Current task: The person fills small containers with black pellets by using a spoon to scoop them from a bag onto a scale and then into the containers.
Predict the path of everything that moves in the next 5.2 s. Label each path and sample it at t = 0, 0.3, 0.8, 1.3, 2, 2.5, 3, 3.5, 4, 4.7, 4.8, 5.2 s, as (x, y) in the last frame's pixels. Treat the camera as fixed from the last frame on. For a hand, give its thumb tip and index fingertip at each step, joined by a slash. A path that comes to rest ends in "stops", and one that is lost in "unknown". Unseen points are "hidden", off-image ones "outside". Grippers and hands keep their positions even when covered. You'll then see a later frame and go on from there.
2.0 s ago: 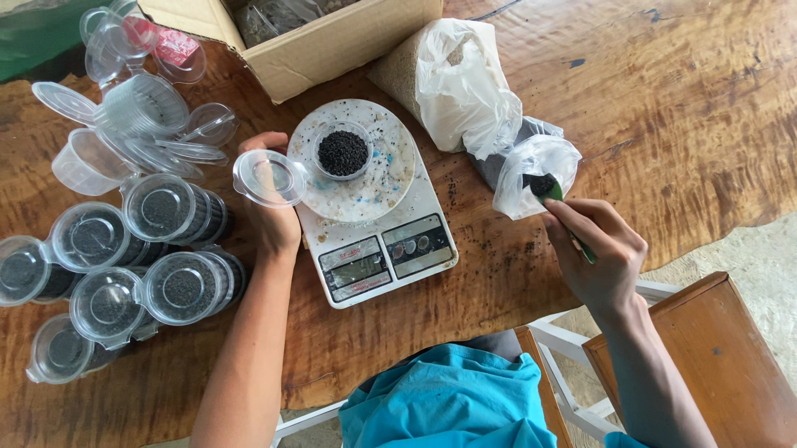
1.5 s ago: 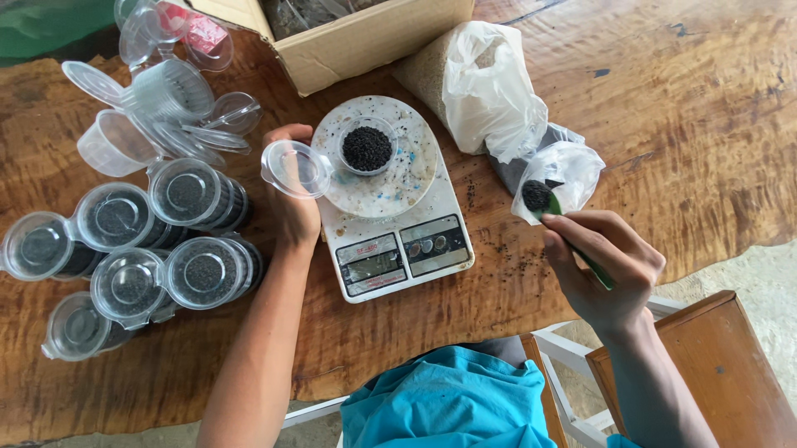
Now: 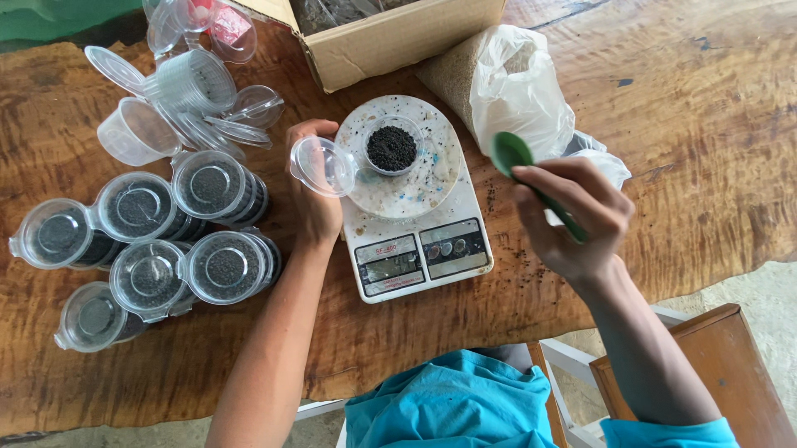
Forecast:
green plastic spoon: (536, 183) (651, 226) (597, 210) (581, 199) (583, 210) (592, 216) (603, 226) (604, 241) (482, 176) (444, 157) (479, 160) (642, 225)
right hand: (521, 183)/(514, 175) (628, 217)/(625, 213) (576, 213)/(576, 209) (570, 194)/(568, 196) (571, 196)/(570, 201) (577, 211)/(574, 202) (589, 226)/(590, 217) (589, 240)/(587, 233) (466, 177)/(461, 171) (449, 156)/(430, 147) (478, 161)/(463, 148) (632, 217)/(626, 211)

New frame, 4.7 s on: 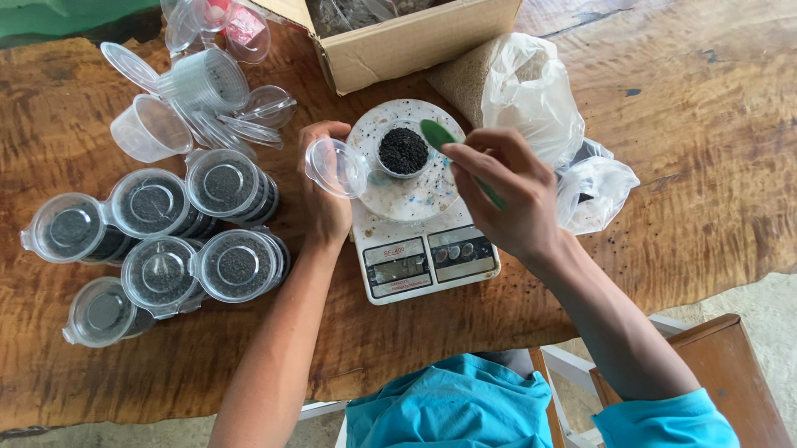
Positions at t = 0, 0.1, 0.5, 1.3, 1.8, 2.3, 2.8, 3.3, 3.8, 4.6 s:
green plastic spoon: (460, 161) (495, 164) (653, 233) (659, 173) (658, 169) (616, 207) (616, 181) (620, 164) (635, 222) (599, 217)
plastic bag of black pellets: (592, 187) (592, 187) (592, 187) (599, 188) (594, 193) (591, 194) (584, 187) (580, 188) (610, 181) (610, 181)
right hand: (465, 159)/(447, 150) (494, 165)/(480, 152) (643, 224)/(638, 219) (609, 191)/(644, 166) (602, 195)/(636, 162) (580, 219)/(591, 207) (561, 211)/(597, 180) (559, 196)/(602, 165) (599, 254)/(601, 217) (582, 207)/(575, 199)

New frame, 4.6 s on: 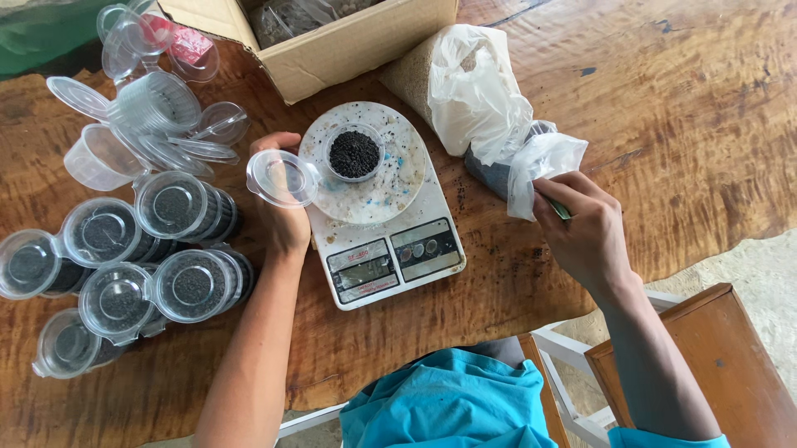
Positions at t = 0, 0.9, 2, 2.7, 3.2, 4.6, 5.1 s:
green plastic spoon: (553, 202) (569, 204) (425, 174) (452, 171) (612, 201) (566, 205) (579, 230)
right hand: (536, 193)/(529, 186) (568, 205)/(561, 198) (421, 178)/(410, 175) (452, 178)/(434, 168) (606, 203)/(595, 201) (560, 206)/(552, 200) (573, 231)/(565, 226)

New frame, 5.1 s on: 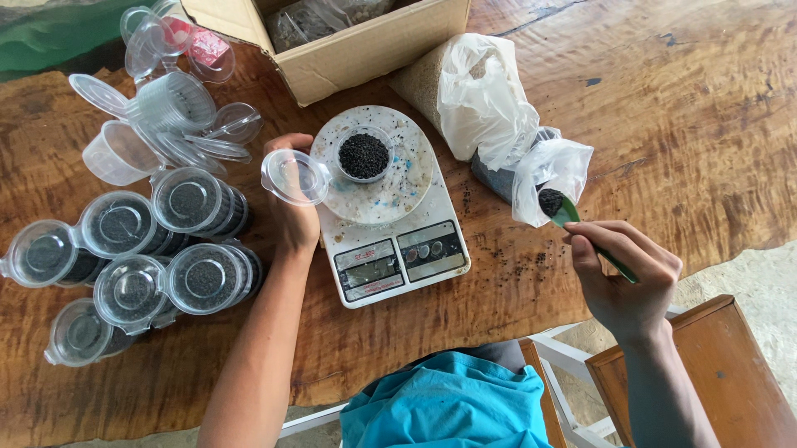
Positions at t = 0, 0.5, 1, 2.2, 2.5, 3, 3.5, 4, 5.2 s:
green plastic spoon: (584, 233) (451, 182) (388, 160) (434, 159) (389, 150) (400, 146) (442, 149) (610, 184) (495, 190)
right hand: (579, 234)/(571, 229) (443, 186)/(434, 183) (413, 173)/(380, 168) (432, 171)/(416, 156) (392, 151)/(374, 149) (404, 153)/(381, 143) (441, 162)/(419, 144) (597, 189)/(584, 176) (495, 191)/(471, 183)

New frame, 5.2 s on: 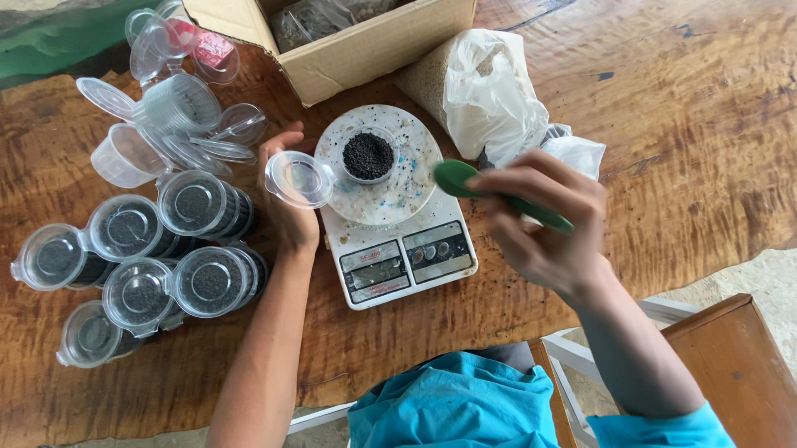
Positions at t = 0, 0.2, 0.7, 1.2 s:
green plastic spoon: (498, 194) (428, 163) (392, 145) (404, 136)
right hand: (498, 195)/(474, 187) (430, 169)/(408, 162) (396, 149)/(377, 151) (410, 144)/(383, 132)

